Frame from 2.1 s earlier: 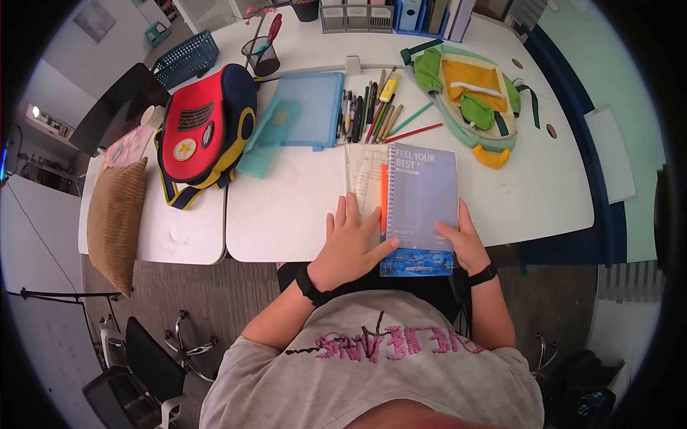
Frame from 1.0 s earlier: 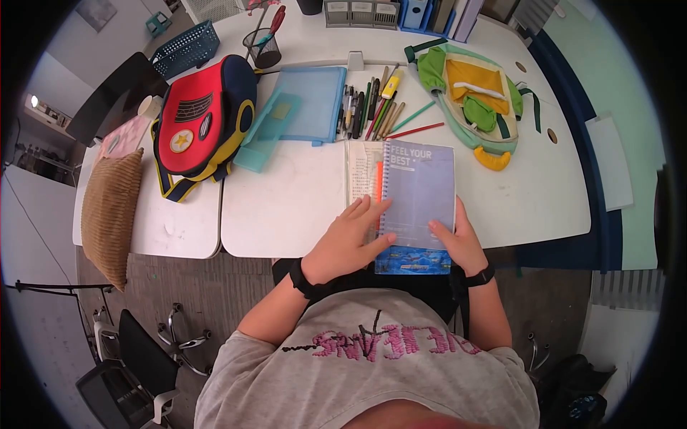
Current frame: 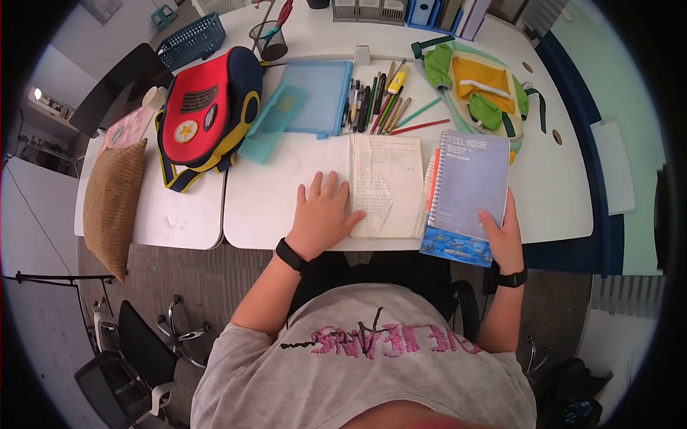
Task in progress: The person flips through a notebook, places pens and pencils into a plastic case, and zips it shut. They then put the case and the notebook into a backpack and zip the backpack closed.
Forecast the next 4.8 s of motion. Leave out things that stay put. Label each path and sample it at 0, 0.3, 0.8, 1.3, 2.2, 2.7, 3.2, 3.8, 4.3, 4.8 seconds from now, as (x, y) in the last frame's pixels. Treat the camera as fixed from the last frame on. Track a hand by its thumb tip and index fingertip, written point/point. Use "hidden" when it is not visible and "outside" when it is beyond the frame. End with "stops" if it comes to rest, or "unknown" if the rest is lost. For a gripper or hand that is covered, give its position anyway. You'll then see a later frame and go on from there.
stack of notebooks with purple spiral cover: (467, 191) (473, 196) (449, 195) (429, 199) (330, 169) (357, 267) (366, 143) (364, 145) (328, 199) hidden
worn white book with torn page: (386, 186) (386, 186) (377, 183) (359, 185) (392, 192) (366, 200) (375, 201) (369, 208) (373, 208) (373, 218)
red pencils: (420, 127) (420, 127) (420, 127) (420, 127) (420, 127) (420, 127) (420, 127) (420, 127) (420, 127) (403, 130)
left hand: (358, 214)/(342, 183) (358, 214)/(343, 183) (350, 209)/(334, 181) (332, 215)/(326, 182) (341, 237)/(340, 188) (333, 228)/(323, 185) (331, 213)/(308, 167) (355, 219)/(343, 176) (348, 213)/(326, 171) (363, 118)/(351, 104)
right hand: (483, 212)/(496, 183) (490, 216)/(505, 185) (466, 218)/(482, 183) (447, 221)/(465, 187) (431, 199)/(401, 190) (402, 210)/(390, 198) (399, 235)/(406, 183) (382, 228)/(390, 188) (405, 210)/(413, 183) (420, 130)/(409, 113)

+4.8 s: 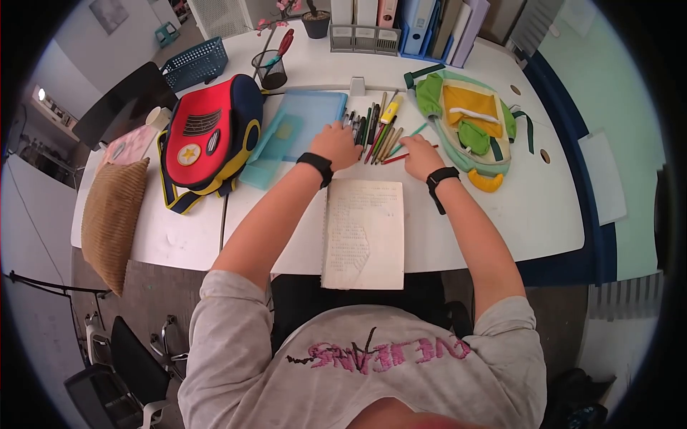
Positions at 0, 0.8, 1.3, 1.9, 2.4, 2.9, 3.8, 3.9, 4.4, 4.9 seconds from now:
translucent teal pencil case: (270, 149) (270, 149) (281, 144) (341, 190) (351, 212) (341, 207) (361, 205) (363, 207) stops
bunch of black and tan pens: (382, 139) (377, 140) (378, 140) (404, 126) (445, 105) (340, 227) (372, 214) stops
red pencils: (395, 159) (388, 167) (378, 162) (381, 159) (385, 156) (385, 156) (385, 156) (385, 156) (385, 156) (378, 154)
teal pencil: (412, 135) hidden hidden hidden (392, 148) (392, 148) (392, 148) (392, 148) (392, 148) (387, 151)
left hand: (358, 148)/(346, 134) (359, 127)/(359, 101) (263, 150)/(259, 150) (298, 169)/(296, 163) (324, 192)/(322, 188) (335, 187)/(336, 180) (329, 235)/(330, 184) (331, 237)/(330, 185) (335, 215)/(330, 191) (335, 205)/(329, 193)
right hand: (411, 158)/(401, 142) (401, 152)/(379, 131) (390, 148)/(381, 141) (396, 146)/(387, 141) (432, 114)/(426, 97) (367, 225)/(346, 207) (402, 187)/(392, 169) (400, 187)/(390, 170) (417, 161)/(409, 136) (413, 151)/(399, 136)

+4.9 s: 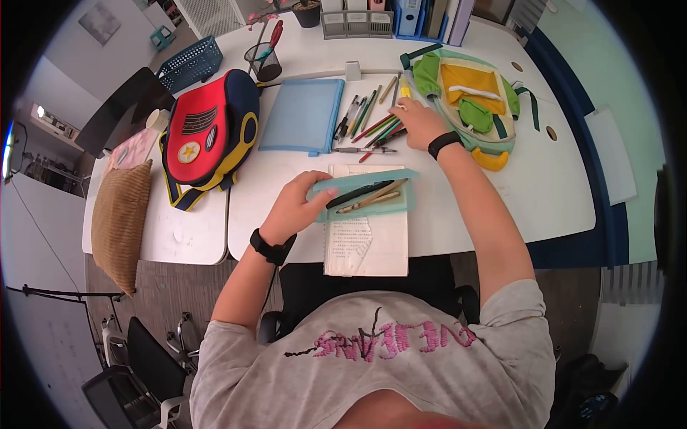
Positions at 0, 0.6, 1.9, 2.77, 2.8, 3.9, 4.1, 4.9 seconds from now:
red pencils: (377, 137) (379, 143) (426, 119) (343, 209) (343, 207) (350, 185) (350, 185) (361, 183)
teal pencil: (383, 133) (382, 140) (423, 136) hidden hidden hidden hidden hidden
left hand: (333, 191)/(328, 180) (334, 190)/(329, 179) (333, 191)/(329, 179) (321, 176)/(322, 185) (321, 176)/(322, 186) (324, 190)/(314, 179) (330, 198)/(319, 181) (333, 210)/(331, 201)
right hand: (413, 132)/(398, 118) (403, 144)/(397, 131) (411, 121)/(413, 125) (377, 213)/(364, 200) (376, 210)/(364, 197) (429, 188)/(420, 177) (416, 197)/(412, 178) (408, 198)/(406, 184)

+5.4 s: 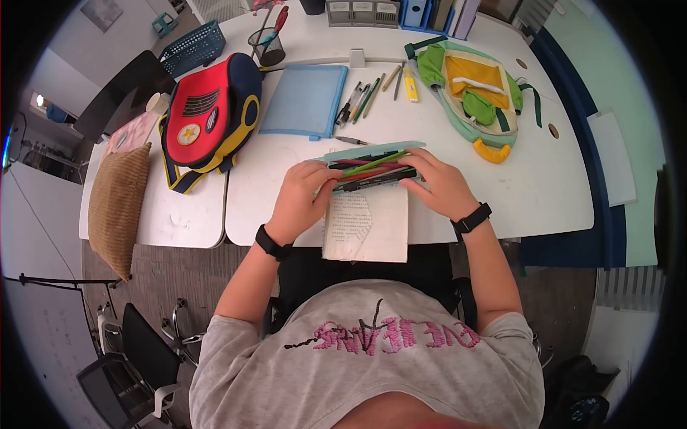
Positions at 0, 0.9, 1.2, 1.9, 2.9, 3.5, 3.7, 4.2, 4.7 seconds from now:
left hand: (331, 182)/(338, 174) (330, 179)/(337, 153) (326, 169)/(335, 153) (343, 175)/(339, 161) (346, 184)/(347, 161) (337, 175)/(337, 157) (332, 169)/(337, 156) (336, 172)/(340, 163) (342, 177)/(343, 164)
right hand: (406, 183)/(403, 164) (407, 174)/(402, 161) (410, 174)/(400, 160) (406, 175)/(401, 155) (405, 179)/(400, 166) (402, 183)/(407, 167) (406, 177)/(409, 161) (412, 161)/(409, 148) (417, 156)/(419, 144)

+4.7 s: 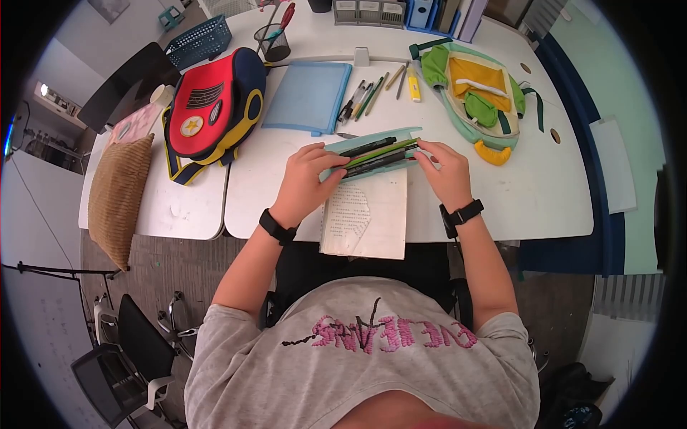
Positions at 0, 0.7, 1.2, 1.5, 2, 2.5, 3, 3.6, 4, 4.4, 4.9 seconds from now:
teal pencil: hidden hidden hidden hidden hidden (377, 164) (383, 165) (379, 167) (382, 168) (384, 169) (449, 147)
dark gray pencil: hidden (389, 154) (389, 159) (397, 157) (442, 155) (451, 168) stops
left hand: (342, 173)/(344, 160) (332, 171)/(339, 152) (320, 168)/(337, 151) (336, 172)/(341, 155) (334, 164)/(343, 150) (330, 167)/(339, 154) (338, 164)/(343, 152) (333, 161)/(342, 150) (329, 161)/(338, 153) (335, 164)/(342, 156) (330, 170)/(339, 150)
right hand: (418, 154)/(419, 142) (418, 152)/(415, 146) (423, 157)/(420, 153) (435, 151)/(430, 148) (476, 162)/(478, 157) (416, 168)/(416, 156) (415, 164)/(417, 153) (422, 165)/(423, 161) (422, 173)/(421, 169) (419, 174)/(423, 171) (481, 164)/(483, 164)

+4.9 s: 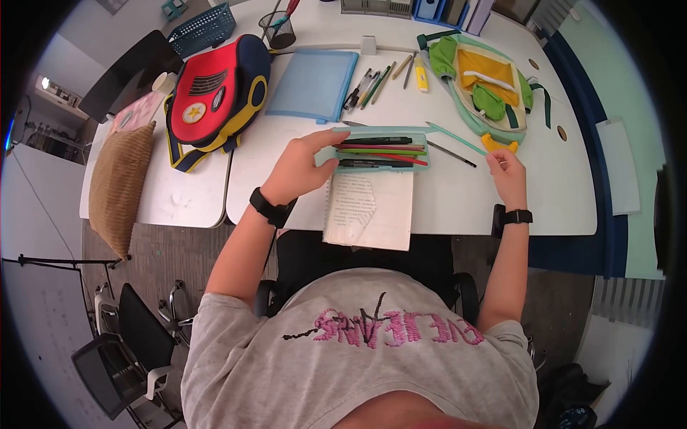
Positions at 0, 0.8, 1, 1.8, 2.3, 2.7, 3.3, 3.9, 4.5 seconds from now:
red pencils: (383, 156) (383, 156) (383, 156) (383, 155) (385, 157) (385, 159) (387, 154) (388, 152) (468, 132)
teal pencil: (456, 138) (442, 126) stops
left hand: (335, 158)/(345, 137) (338, 155)/(345, 130) (340, 159)/(348, 134) (344, 165)/(351, 154) (346, 167)/(356, 151) (350, 167)/(356, 152) (354, 167)/(352, 157) (352, 163)/(354, 154) (340, 157)/(346, 123)
right hand: (487, 157)/(489, 157) (421, 149)/(415, 147) (431, 155)/(424, 152) (414, 164)/(417, 153) (407, 168)/(416, 161) (405, 167)/(420, 162) (408, 164)/(419, 155) (415, 162)/(417, 152) (484, 156)/(482, 154)

